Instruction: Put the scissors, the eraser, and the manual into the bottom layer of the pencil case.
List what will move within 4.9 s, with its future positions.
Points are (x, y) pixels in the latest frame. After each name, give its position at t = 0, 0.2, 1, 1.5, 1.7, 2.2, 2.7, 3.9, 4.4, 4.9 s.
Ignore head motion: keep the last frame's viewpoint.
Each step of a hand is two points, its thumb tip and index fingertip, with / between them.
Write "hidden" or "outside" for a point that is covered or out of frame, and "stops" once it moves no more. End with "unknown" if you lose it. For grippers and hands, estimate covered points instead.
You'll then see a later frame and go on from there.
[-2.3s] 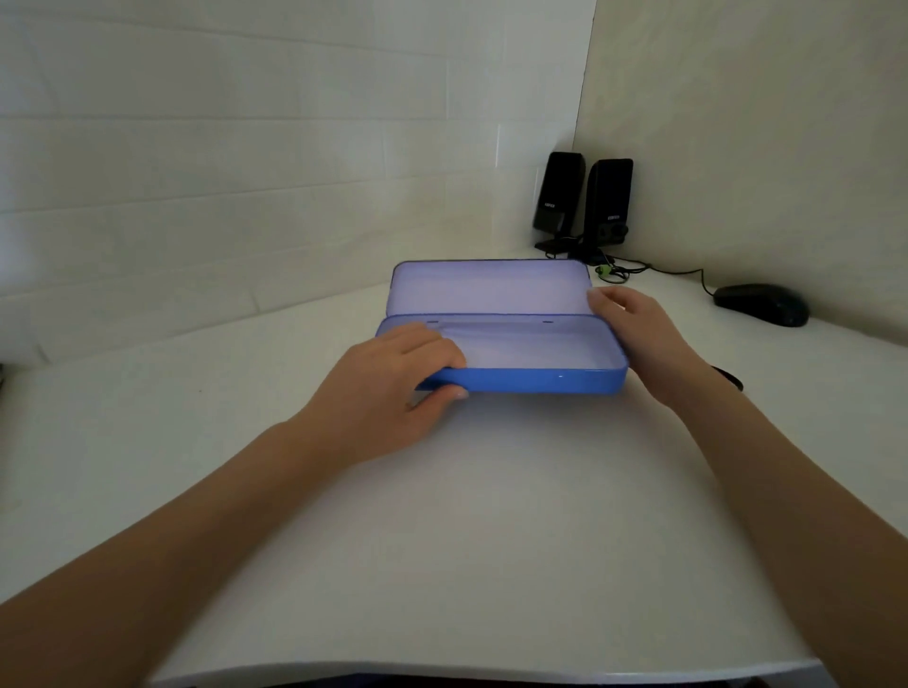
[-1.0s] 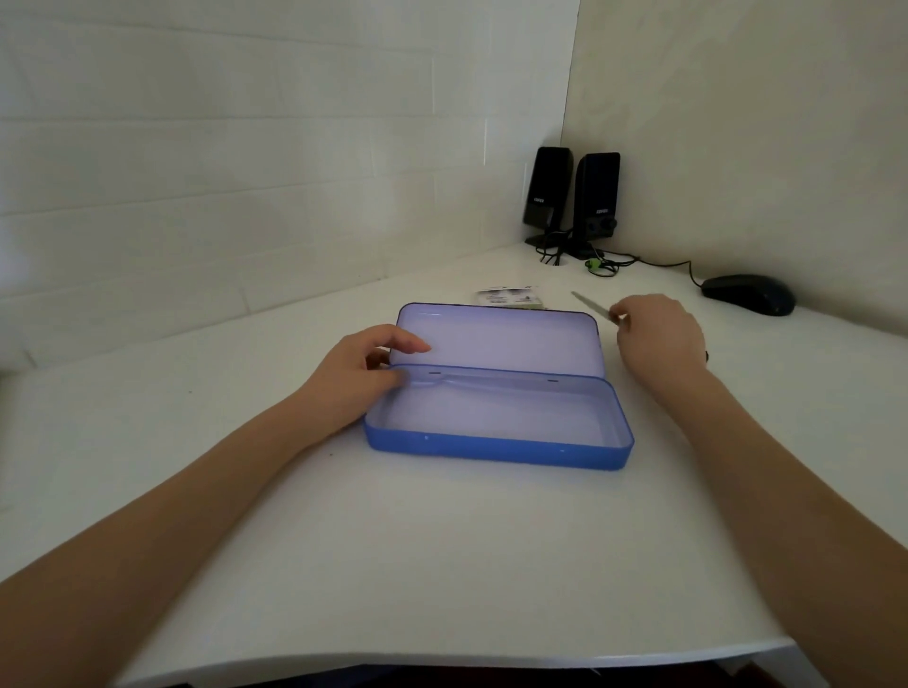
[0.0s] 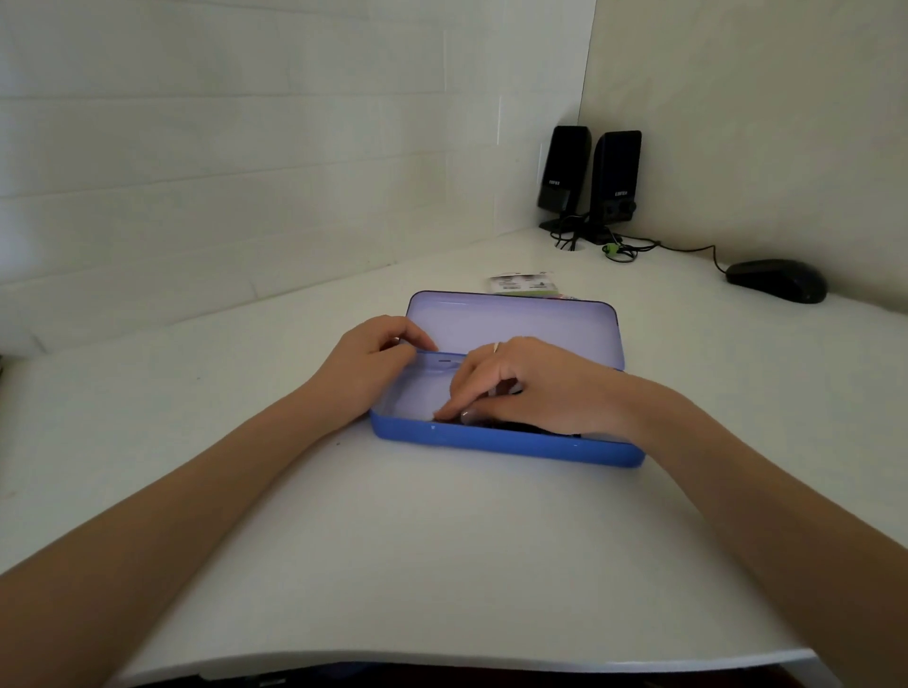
blue tin pencil case: (504, 386) (509, 388) (511, 384) (434, 383) (438, 383) (446, 382) (442, 379) (439, 379) (448, 380) (450, 378)
black-handled scissors: (504, 424) (442, 407) stops
white eraser in printed sleeve: hidden hidden hidden hidden hidden (572, 284) (531, 387) (534, 403) stops
small brown and white eraser: hidden hidden hidden (555, 304) hidden hidden hidden hidden hidden (540, 261)
left hand: (402, 349)/(430, 347) (407, 345)/(432, 348) (409, 343)/(422, 315) (330, 328)/(347, 311) (334, 327)/(351, 311) (336, 331)/(355, 309) (336, 330)/(354, 310) (326, 336)/(354, 312) (330, 330)/(356, 313) (329, 328)/(355, 308)
right hand: (465, 411)/(436, 413) (502, 362)/(483, 362) (623, 285)/(589, 278) (577, 302)/(568, 284) (551, 300)/(564, 289) (579, 285)/(581, 282) (516, 364)/(527, 353) (530, 282)/(523, 303) (534, 293)/(519, 295) (536, 255)/(526, 253)

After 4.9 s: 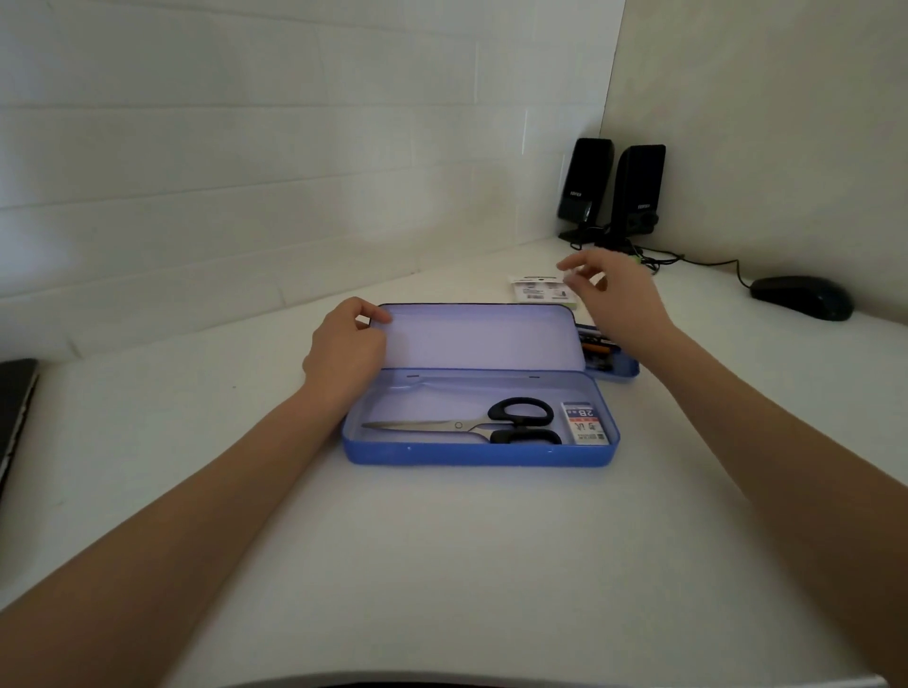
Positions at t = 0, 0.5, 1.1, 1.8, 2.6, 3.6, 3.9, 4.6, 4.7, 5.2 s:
small brown and white eraser: (575, 275) (561, 394) (565, 392) (573, 390) (558, 387) stops
white printed manual packet: (542, 291) (542, 291) (542, 291) (542, 291) (542, 291) (542, 291) (542, 291) (517, 290) (514, 290) (437, 322)
right hand: (569, 269)/(559, 266) (561, 397)/(545, 392) (562, 383)/(539, 388) (585, 377)/(535, 386) (561, 413)/(524, 374) (596, 321)/(584, 320) (567, 292)/(561, 267) (501, 302)/(537, 283) (490, 305)/(534, 295) (421, 357)/(424, 296)

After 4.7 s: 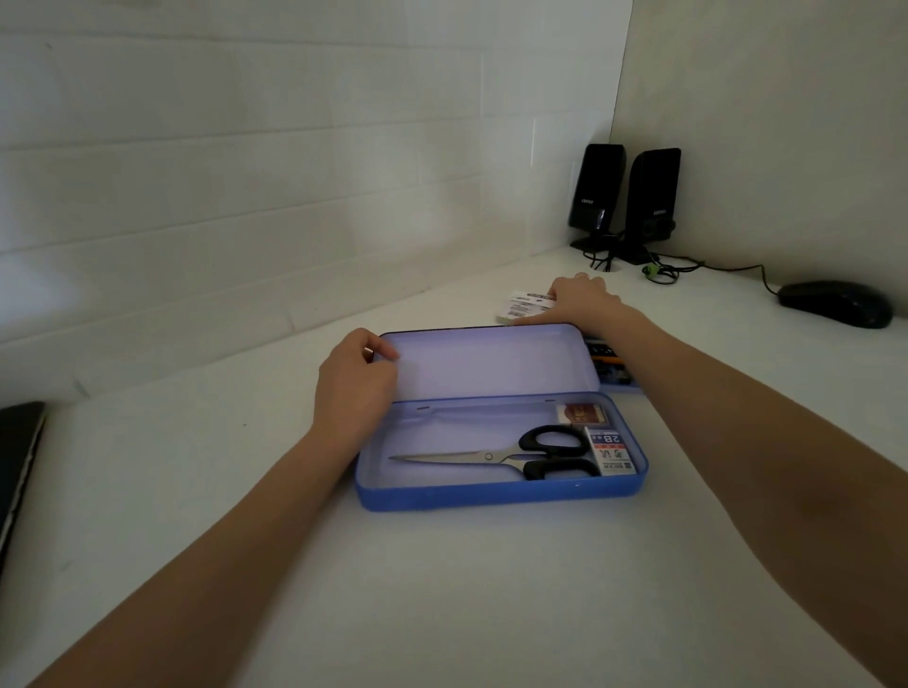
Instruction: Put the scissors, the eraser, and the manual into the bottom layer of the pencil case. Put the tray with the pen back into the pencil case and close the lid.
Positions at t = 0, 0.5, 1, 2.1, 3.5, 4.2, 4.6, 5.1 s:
blue tin pencil case: (497, 420) (503, 420) (502, 418) (430, 405) (462, 403) (489, 402) (538, 419) (550, 429)
white printed manual packet: (529, 306) (454, 350) (430, 439) (362, 432) hidden hidden hidden hidden
blue pen tray: (611, 367) (611, 367) (611, 367) (573, 360) (475, 415) (497, 423) (544, 441) (560, 445)
left hand: (376, 363)/(394, 354) (379, 359)/(400, 354) (381, 355)/(403, 351) (313, 356)/(342, 342) (364, 336)/(370, 334) (422, 344)/(410, 327) (463, 343)/(472, 322) (463, 400)/(462, 390)
right hand: (506, 324)/(550, 310) (439, 393)/(439, 325) (436, 450)/(419, 412) (565, 378)/(560, 317) (501, 445)/(458, 342) (515, 457)/(482, 383) (571, 492)/(524, 403) (596, 433)/(596, 431)

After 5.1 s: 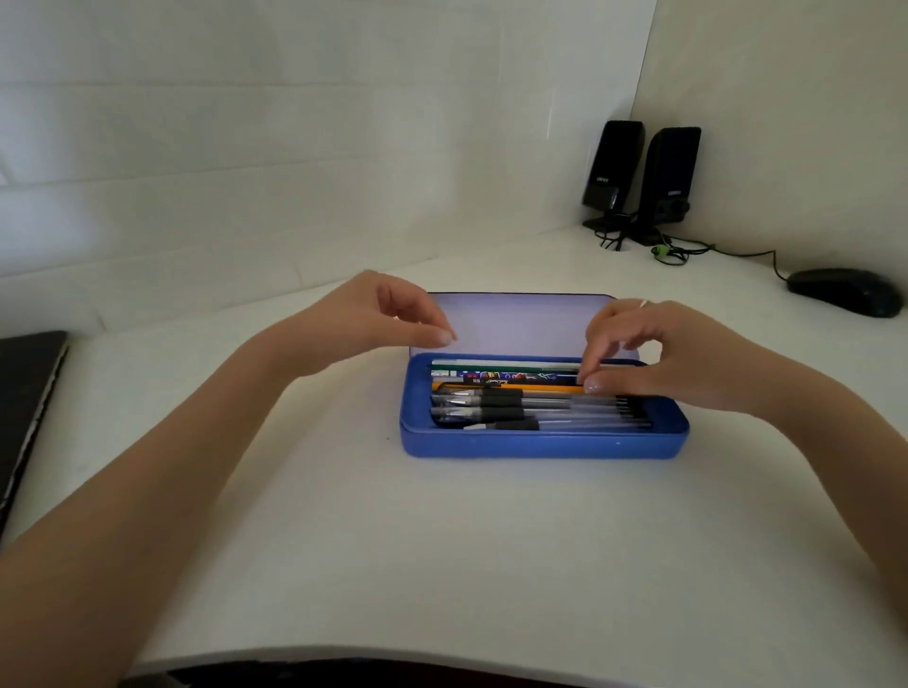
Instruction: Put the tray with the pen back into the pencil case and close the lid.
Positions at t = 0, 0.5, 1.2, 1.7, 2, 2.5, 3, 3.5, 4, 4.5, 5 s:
clear pen with black grip: (536, 403) (536, 403) (536, 403) (530, 404) (527, 387) (522, 390) (520, 400) (524, 403) (519, 405) stops
clear pen with black grip: (539, 414) (539, 414) (539, 414) (539, 414) (539, 414) (539, 414) (539, 414) (539, 414) (535, 400) (516, 411) (510, 416)
left hand: (454, 348)/(454, 339) (461, 396)/(485, 384) (442, 397)/(470, 384) (443, 386)/(463, 381) (442, 388)/(460, 381) (450, 390)/(464, 380) (446, 416)/(476, 390) (443, 409)/(474, 390) stops
right hand: (579, 388)/(579, 385) (570, 399)/(573, 398) (622, 424)/(622, 420) (609, 414)/(612, 410) (610, 381)/(616, 372) (606, 397)/(582, 375) (582, 400)/(562, 384) (585, 410)/(591, 395) (609, 393)/(622, 392) (588, 387)/(607, 396) (590, 422)/(591, 422)

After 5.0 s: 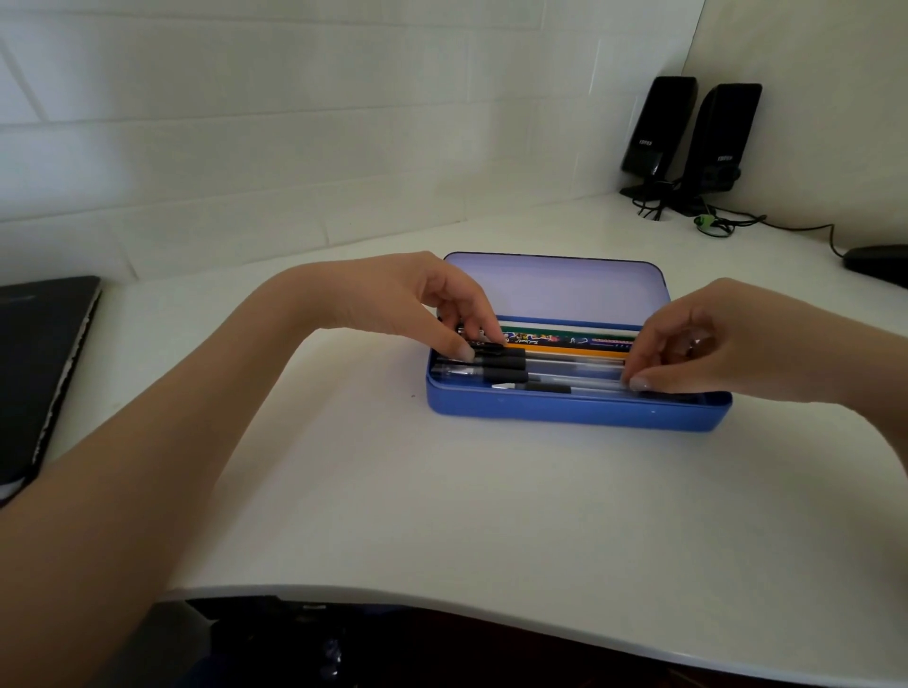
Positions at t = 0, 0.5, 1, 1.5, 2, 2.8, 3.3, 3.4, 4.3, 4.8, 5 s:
clear pen with black grip and silver tip: (592, 392) (592, 392) (592, 392) (591, 391) (574, 391) (534, 386) stops
left hand: (472, 362)/(503, 348) (474, 362)/(502, 349) (470, 374)/(504, 354) (465, 385)/(509, 358) (469, 384)/(510, 357) (469, 363)/(489, 342) (477, 346)/(488, 341) (481, 316)/(487, 325) (450, 322)/(446, 322) (459, 322)/(453, 319) (461, 342)/(456, 322)
right hand: (626, 389)/(627, 388) (618, 388)/(621, 391) (624, 384)/(633, 386) (609, 382)/(631, 378) (638, 398)/(611, 407) (614, 376)/(556, 364) (621, 372)/(556, 352) (615, 356)/(559, 308) (625, 358)/(621, 351) (634, 338)/(637, 343) (627, 342)/(637, 339)

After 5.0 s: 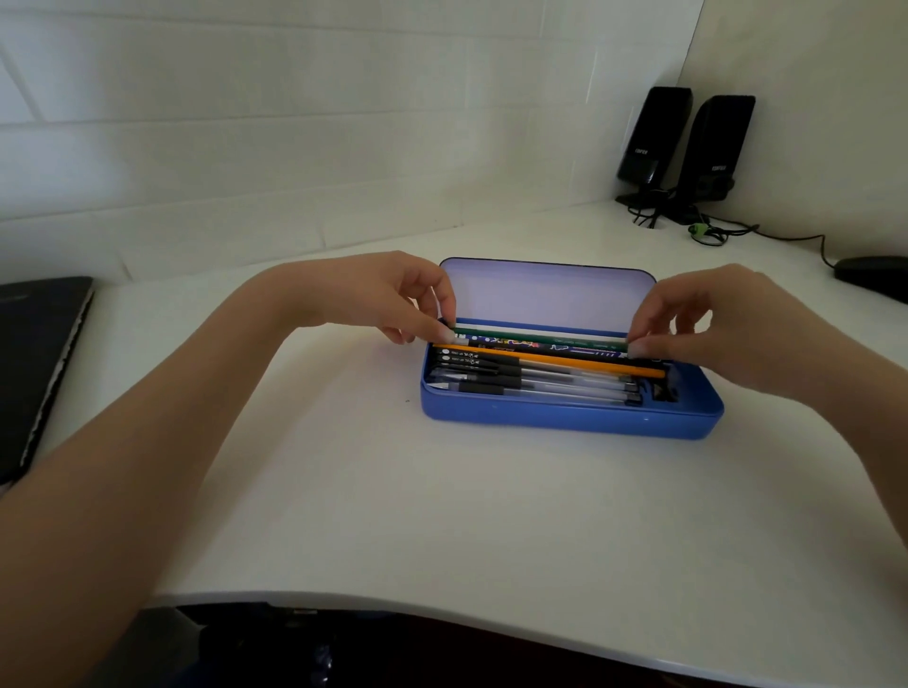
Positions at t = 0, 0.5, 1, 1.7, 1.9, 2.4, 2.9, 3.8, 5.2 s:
blue tin pencil case: (563, 353) (563, 353) (563, 353) (563, 353) (563, 353) (563, 353) (563, 353) (563, 353) (564, 380)
left hand: (456, 348)/(451, 328) (452, 364)/(450, 338) (445, 378)/(453, 341) (448, 352)/(421, 328) (451, 329)/(411, 321) (454, 326)/(420, 325) (460, 318)/(429, 325) (461, 345)/(429, 333) (501, 284)/(508, 316)
right hand: (620, 350)/(630, 347) (604, 377)/(609, 365) (605, 397)/(602, 377) (647, 343)/(661, 331) (639, 365)/(662, 359) (646, 342)/(679, 343) (633, 335)/(661, 345) (642, 381)/(636, 352) (601, 290)/(599, 327)

